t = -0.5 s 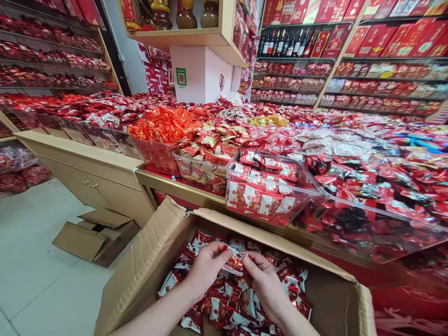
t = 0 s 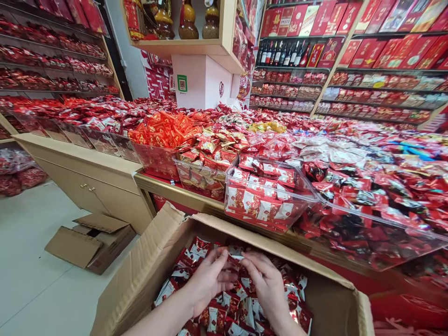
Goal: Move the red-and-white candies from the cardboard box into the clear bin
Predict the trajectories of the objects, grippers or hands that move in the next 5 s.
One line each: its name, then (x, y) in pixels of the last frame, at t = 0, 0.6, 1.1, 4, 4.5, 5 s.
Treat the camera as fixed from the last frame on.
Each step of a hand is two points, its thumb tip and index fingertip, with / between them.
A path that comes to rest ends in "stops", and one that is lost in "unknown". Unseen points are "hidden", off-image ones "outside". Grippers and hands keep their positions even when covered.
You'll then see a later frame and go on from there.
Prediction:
left hand: (229, 251)/(231, 252) (229, 253)/(230, 254) (230, 256)/(227, 256) (222, 324)/(230, 298) (226, 261)/(226, 272) (237, 270)/(232, 253)
right hand: (243, 262)/(238, 256) (243, 262)/(241, 268) (248, 259)/(248, 262) (251, 263)/(247, 271) (242, 253)/(234, 251) (250, 262)/(248, 252)

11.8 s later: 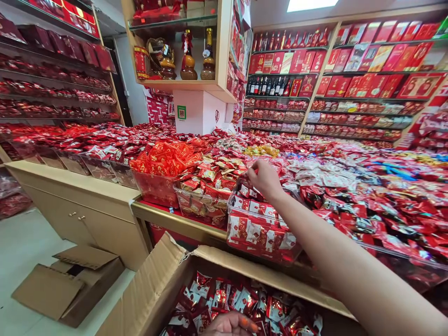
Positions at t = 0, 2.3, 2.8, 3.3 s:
right hand: (252, 171)/(251, 173) (248, 168)/(246, 171) outside/(243, 305) (253, 313)/(252, 314)

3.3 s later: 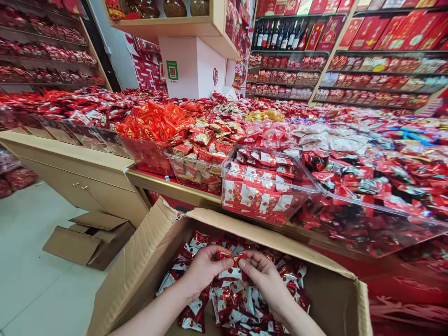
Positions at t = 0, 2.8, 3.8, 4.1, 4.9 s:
right hand: (241, 260)/(239, 261) (240, 310)/(230, 290) (234, 278)/(237, 267) (236, 276)/(239, 274) (238, 268)/(243, 276)

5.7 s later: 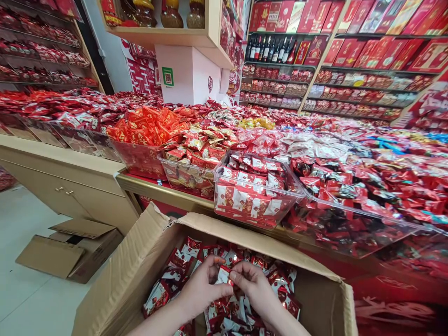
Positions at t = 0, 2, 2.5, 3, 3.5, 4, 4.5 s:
red-and-white candy packet: (225, 277) (220, 171) hidden hidden hidden hidden hidden
right hand: (229, 273)/(232, 280) (221, 174)/(225, 177) (225, 163)/(231, 168) outside (235, 285)/(229, 285) (230, 295)/(230, 289) (241, 279)/(240, 287)

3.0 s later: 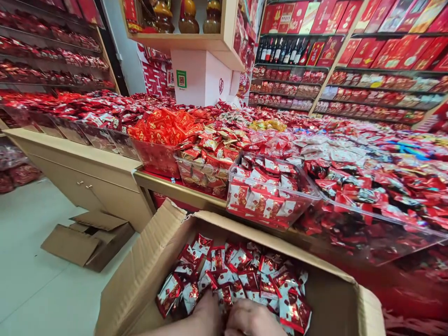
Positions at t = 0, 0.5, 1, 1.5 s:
left hand: outside/(235, 328) (239, 271)/(237, 259) (241, 270)/(237, 267) (239, 263)/(235, 264)
right hand: (227, 335)/outside (248, 281)/(242, 280) (242, 290)/(242, 285) (254, 276)/(252, 283)

